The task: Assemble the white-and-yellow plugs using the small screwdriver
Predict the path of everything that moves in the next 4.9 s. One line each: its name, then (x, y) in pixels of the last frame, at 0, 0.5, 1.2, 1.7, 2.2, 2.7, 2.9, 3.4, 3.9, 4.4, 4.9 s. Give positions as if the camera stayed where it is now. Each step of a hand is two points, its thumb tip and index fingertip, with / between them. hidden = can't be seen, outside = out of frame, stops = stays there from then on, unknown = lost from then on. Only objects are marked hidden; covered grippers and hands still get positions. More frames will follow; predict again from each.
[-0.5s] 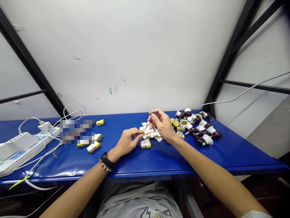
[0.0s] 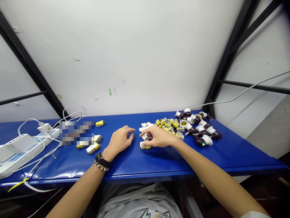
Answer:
small dark-handled screwdriver: (147, 136) (151, 125) (155, 129) (166, 122) (162, 117) (149, 128) (146, 131) (146, 132) (143, 132) (145, 130) (144, 130)
white-and-yellow plug: (145, 146) (144, 146) (154, 137) (165, 127) hidden hidden hidden hidden hidden hidden hidden
white-and-yellow plug: (93, 148) (93, 148) (93, 148) (93, 148) (97, 146) (142, 144) stops
white plug cover: (143, 145) (145, 125) hidden hidden hidden hidden hidden hidden hidden hidden hidden
left hand: (132, 134)/(136, 131) (134, 135)/(139, 134) (142, 139)/(144, 140) (137, 139)/(139, 135) (100, 148)/(97, 148) (139, 148)/(143, 141) (139, 148)/(144, 141) (142, 145)/(145, 141) (141, 147)/(143, 142) (145, 141)/(146, 144) (145, 141)/(144, 144)
right hand: (143, 143)/(141, 138) (146, 129)/(144, 125) (155, 138)/(154, 135) (163, 129)/(164, 124) (156, 115)/(151, 112) (147, 121)/(145, 121) (144, 124)/(142, 124) (140, 129)/(137, 124) (140, 129)/(138, 127) (141, 127)/(142, 124) (142, 126)/(137, 123)

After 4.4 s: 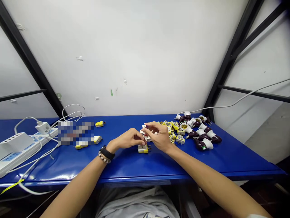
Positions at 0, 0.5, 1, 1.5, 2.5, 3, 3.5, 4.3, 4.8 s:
small dark-handled screwdriver: (146, 133) (145, 132) (145, 133) (146, 131) (145, 130) (149, 128) (152, 125) (151, 135) (169, 119)
white-and-yellow plug: (143, 148) (143, 148) (144, 147) (144, 147) (144, 146) (144, 146) (143, 147) (144, 139) (166, 124)
white plug cover: (141, 148) (142, 148) (143, 146) (143, 145) (142, 145) (142, 145) (132, 135) hidden hidden
left hand: (146, 143)/(146, 146) (146, 144)/(145, 146) (147, 142)/(147, 144) (149, 140)/(149, 141) (149, 141)/(144, 141) (144, 151)/(145, 143) (134, 133)/(132, 136) (138, 130)/(140, 127) (111, 127)/(110, 121)
right hand: (143, 129)/(143, 126) (144, 128)/(139, 125) (144, 128)/(139, 126) (144, 128)/(140, 126) (142, 130)/(140, 126) (148, 121)/(146, 121) (151, 120)/(149, 120) (145, 144)/(150, 141) (166, 124)/(171, 124)

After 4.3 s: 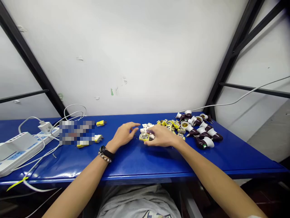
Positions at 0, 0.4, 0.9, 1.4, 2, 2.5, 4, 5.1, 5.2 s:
small dark-handled screwdriver: (151, 134) (169, 118) (168, 113) (160, 120) (149, 132) (148, 132) stops
white-and-yellow plug: (145, 137) (167, 123) hidden hidden hidden hidden hidden hidden hidden
white-and-yellow plug: (97, 139) (97, 139) (97, 139) (125, 156) (147, 145) stops
white plug cover: hidden hidden hidden (124, 155) (146, 145) (146, 144) (145, 145) stops
left hand: (138, 129)/(141, 126) (111, 126)/(110, 121) (95, 145)/(96, 135) (124, 159)/(125, 153) (145, 149)/(147, 143) (147, 145)/(148, 142) (148, 139)/(148, 141) (148, 139)/(146, 141) (148, 138)/(146, 139)
right hand: (146, 143)/(150, 139) (166, 122)/(171, 123) (164, 111)/(164, 118) unknown

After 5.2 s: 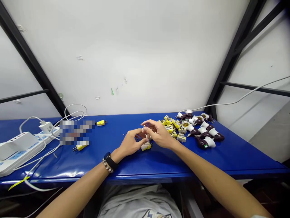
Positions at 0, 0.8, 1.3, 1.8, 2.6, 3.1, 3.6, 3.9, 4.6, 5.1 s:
small dark-handled screwdriver: (148, 130) (151, 128) (149, 131) (151, 127) (171, 120) (174, 112) (172, 108) (159, 120) (151, 132) (149, 134)
white-and-yellow plug: (146, 147) (146, 146) (145, 145) (146, 130) (169, 127) hidden hidden hidden hidden hidden
white-and-yellow plug: (101, 123) (101, 123) (101, 123) (101, 123) (101, 123) (102, 123) (115, 125) (144, 148) stops
white plug cover: (145, 146) (144, 145) (143, 144) (140, 129) (146, 131) hidden hidden hidden hidden hidden
left hand: (148, 138)/(147, 138) (133, 136)/(135, 135) (144, 147)/(145, 143) (142, 133)/(141, 128) (145, 141)/(149, 131) (104, 124)/(105, 118) (120, 126)/(118, 127) (142, 152)/(141, 145) (150, 155)/(150, 147) (141, 151)/(148, 143)
right hand: (143, 128)/(141, 126) (150, 127)/(143, 128) (143, 137)/(144, 134) (147, 134)/(149, 128) (169, 130)/(169, 123) (169, 111)/(163, 107) (166, 107)/(164, 109) (159, 114)/(157, 118) (149, 123)/(150, 130) (146, 127)/(147, 134)

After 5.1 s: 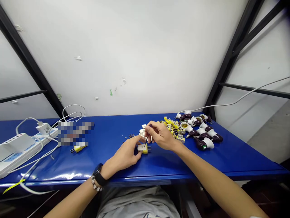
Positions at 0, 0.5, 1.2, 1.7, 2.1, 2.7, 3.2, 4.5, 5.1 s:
small dark-handled screwdriver: (148, 136) (147, 133) (145, 133) (145, 133) (144, 133) (144, 133) (143, 131) (150, 128) (147, 135)
white plug cover: (141, 147) (143, 147) (143, 148) (142, 149) (143, 148) (143, 148) (143, 148) (132, 139) (128, 140)
left hand: (140, 152)/(147, 144) (144, 149)/(147, 146) (144, 141)/(145, 146) (144, 142)/(145, 145) (143, 141)/(145, 145) (144, 142)/(147, 143) (145, 142)/(147, 143) (134, 139)/(136, 140) (128, 137)/(127, 142)
right hand: (144, 128)/(146, 135) (142, 131)/(143, 138) (140, 131)/(139, 129) (140, 131)/(139, 130) (140, 130)/(138, 129) (142, 128)/(136, 130) (140, 131)/(136, 128) (145, 128)/(147, 133) (142, 137)/(145, 140)

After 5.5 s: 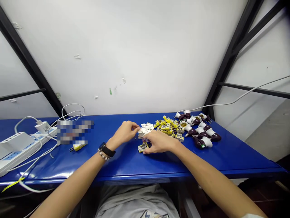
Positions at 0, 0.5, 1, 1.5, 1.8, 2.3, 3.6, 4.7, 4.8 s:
small dark-handled screwdriver: (145, 139) (158, 138) (155, 128) (150, 128) (150, 127) (149, 130) (146, 132) (143, 132) (143, 132)
white-and-yellow plug: (143, 148) (159, 145) (163, 144) hidden hidden hidden hidden hidden hidden
white-and-yellow plug: (79, 145) (79, 145) (93, 150) (138, 151) (137, 151) (141, 148) stops
left hand: (139, 128)/(140, 130) (112, 134)/(110, 126) (100, 150)/(102, 142) (139, 154)/(144, 144) (140, 155)/(140, 143) (142, 151)/(146, 143) (143, 140)/(144, 144) (143, 141)/(145, 143) (143, 141)/(145, 142)
right hand: (144, 154)/(146, 145) (162, 152)/(164, 145) (152, 129)/(156, 135) (143, 128)/(145, 132) (143, 126)/(146, 131) (143, 127)/(144, 130) (139, 130)/(139, 130) (140, 129)/(135, 130) (139, 130)/(135, 129)

